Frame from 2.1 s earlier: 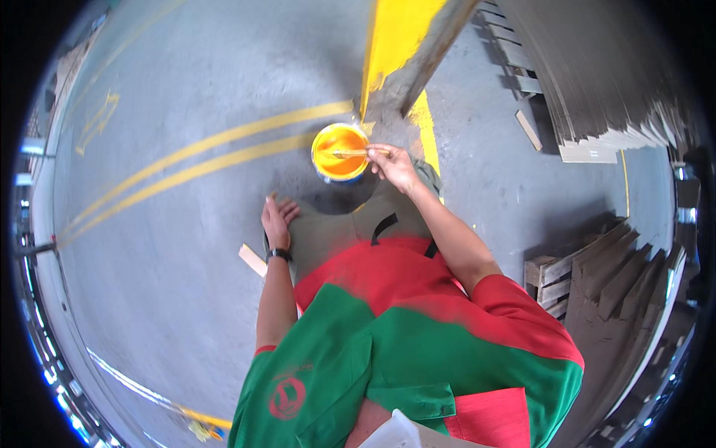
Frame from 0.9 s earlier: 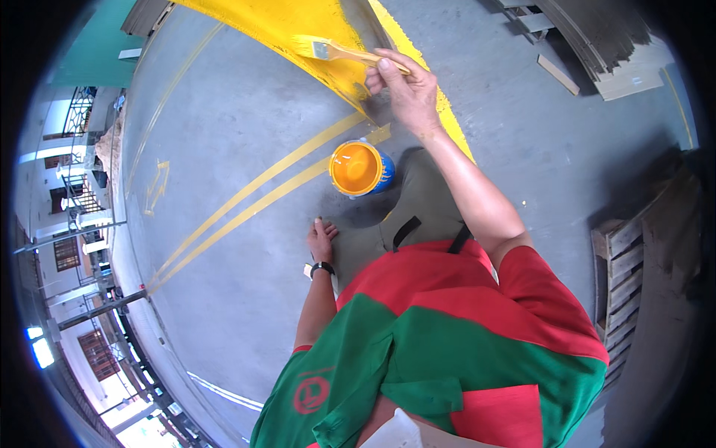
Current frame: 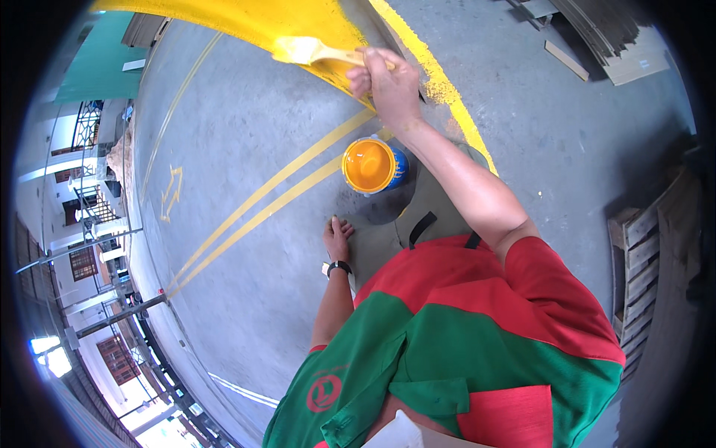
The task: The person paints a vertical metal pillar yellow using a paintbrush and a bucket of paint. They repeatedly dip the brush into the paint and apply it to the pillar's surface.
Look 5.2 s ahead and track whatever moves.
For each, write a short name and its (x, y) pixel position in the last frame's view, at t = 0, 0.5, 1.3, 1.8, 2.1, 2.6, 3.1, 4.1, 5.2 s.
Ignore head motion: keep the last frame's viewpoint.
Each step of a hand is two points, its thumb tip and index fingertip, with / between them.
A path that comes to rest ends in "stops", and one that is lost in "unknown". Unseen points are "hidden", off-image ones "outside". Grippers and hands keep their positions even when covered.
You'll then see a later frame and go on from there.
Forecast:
wooden-handled paintbrush: (329, 54) (361, 81) (372, 93) (389, 104) (376, 162) (373, 160) (367, 162) (382, 108) (396, 108)
right hand: (377, 52)/(360, 53) (387, 74)/(377, 76) (391, 94)/(385, 91) (401, 107)/(402, 104) (372, 155)/(374, 149) (380, 158)/(377, 154) (388, 165)/(380, 156) (404, 109)/(398, 111) (406, 105)/(408, 102)

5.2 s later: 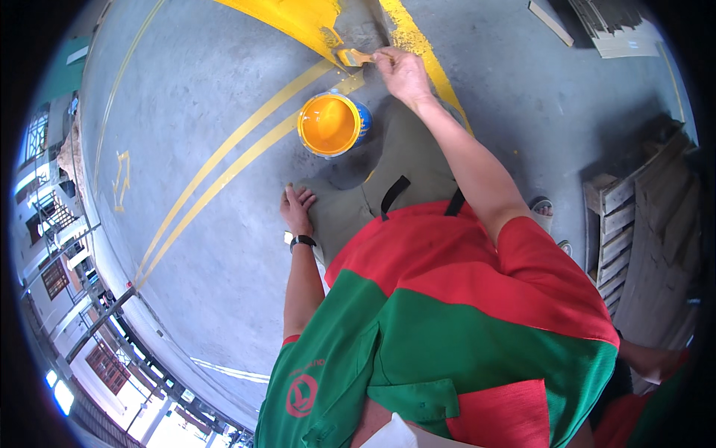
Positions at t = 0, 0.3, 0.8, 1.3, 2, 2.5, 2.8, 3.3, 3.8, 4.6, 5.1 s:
wooden-handled paintbrush: (361, 58) (353, 46) (362, 51) (360, 60) (368, 57) (355, 73) (331, 120) (345, 111) (355, 60) (361, 52) (346, 51)
right hand: (374, 55)/(375, 52) (369, 47)/(368, 45) (372, 50)/(371, 51) (366, 58)/(367, 54) (381, 54)/(378, 59) (372, 76)/(373, 71) (335, 127)/(341, 126) (363, 97)/(363, 101) (368, 54)/(368, 53) (366, 51)/(369, 48) (357, 44)/(360, 43)

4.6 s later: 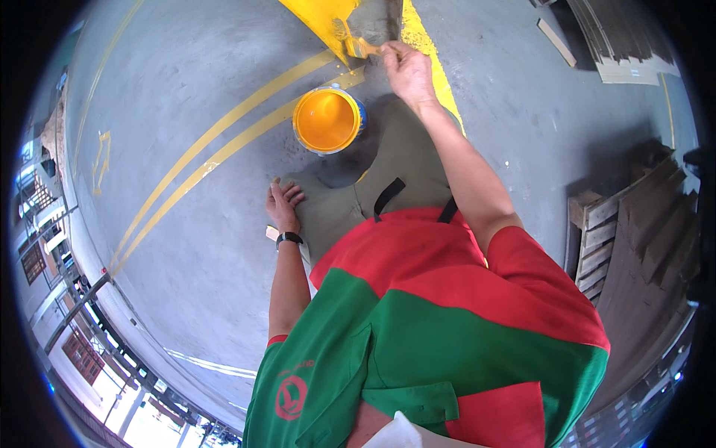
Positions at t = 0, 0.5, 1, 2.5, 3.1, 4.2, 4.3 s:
wooden-handled paintbrush: (370, 49) (357, 46) (351, 30) (374, 46) hidden hidden hidden
left hand: (272, 183)/(279, 178) (272, 182)/(279, 178) (273, 181)/(281, 175) (269, 180)/(279, 171) (277, 175)/(284, 167) (291, 162)/(292, 156) (291, 162)/(291, 156)
right hand: (376, 48)/(379, 45) (370, 40)/(372, 40) (373, 17)/(370, 18) (389, 44)/(377, 48) unknown

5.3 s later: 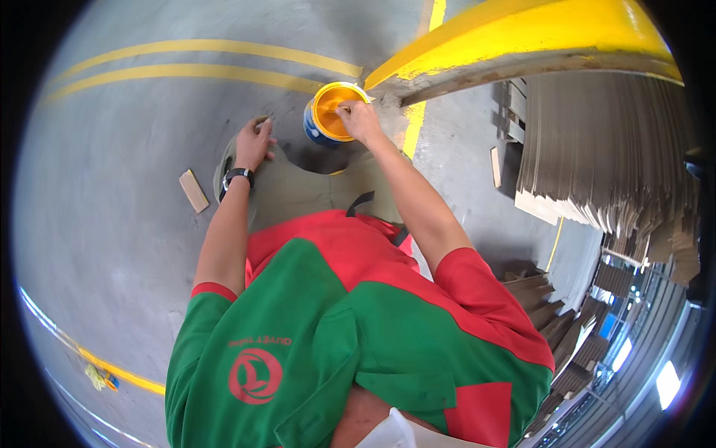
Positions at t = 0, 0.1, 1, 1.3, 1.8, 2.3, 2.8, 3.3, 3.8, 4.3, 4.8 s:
wooden-handled paintbrush: (338, 108) (337, 108) (362, 122) (362, 124) (391, 86) hidden hidden hidden (664, 72) (653, 69) hidden
right hand: (338, 108)/(342, 103) (334, 110)/(338, 105) (369, 134)/(367, 124) (376, 133)/(371, 127) (425, 108)/(412, 106) unknown

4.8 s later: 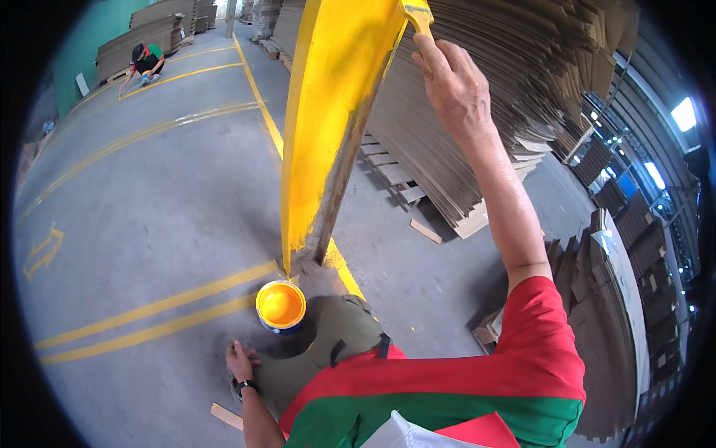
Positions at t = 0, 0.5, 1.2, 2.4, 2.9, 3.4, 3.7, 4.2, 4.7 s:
wooden-handled paintbrush: (421, 22) (402, 59) (391, 77) (358, 95) (386, 30) (397, 4) (389, 37) (379, 4) (347, 36)
right hand: (420, 67)/(416, 44) (410, 101)/(406, 81) (401, 112)/(389, 98) (365, 128)/(354, 120) (395, 70)/(384, 60) (401, 40)/(391, 33) (397, 58)/(384, 47) (377, 43)/(382, 21) (348, 76)/(345, 56)

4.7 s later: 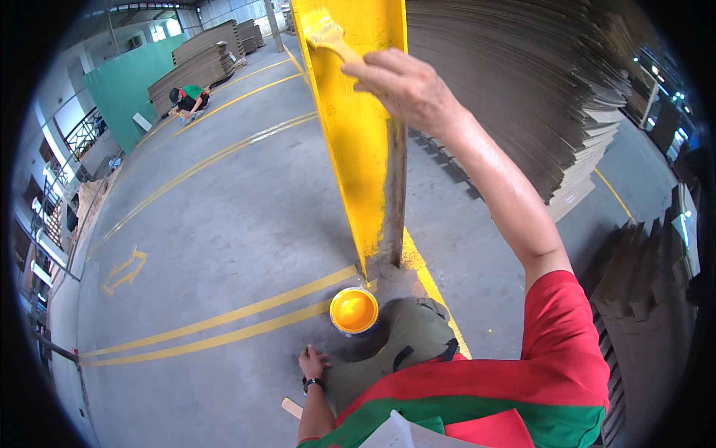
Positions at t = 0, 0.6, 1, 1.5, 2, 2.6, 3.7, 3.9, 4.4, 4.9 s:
wooden-handled paintbrush: (342, 49) outside (370, 79) (356, 291) (357, 307) (367, 317) (356, 257) (379, 191) (431, 66) (390, 178)
right hand: (361, 90)/(347, 72) (376, 5)/outside (386, 125)/(379, 107) (357, 287)/(358, 283) (356, 307)/(357, 302) (375, 320)/(368, 314) (390, 236)/(381, 247) (415, 179)/(403, 178) (420, 76)/(416, 55) (404, 191)/(399, 176)

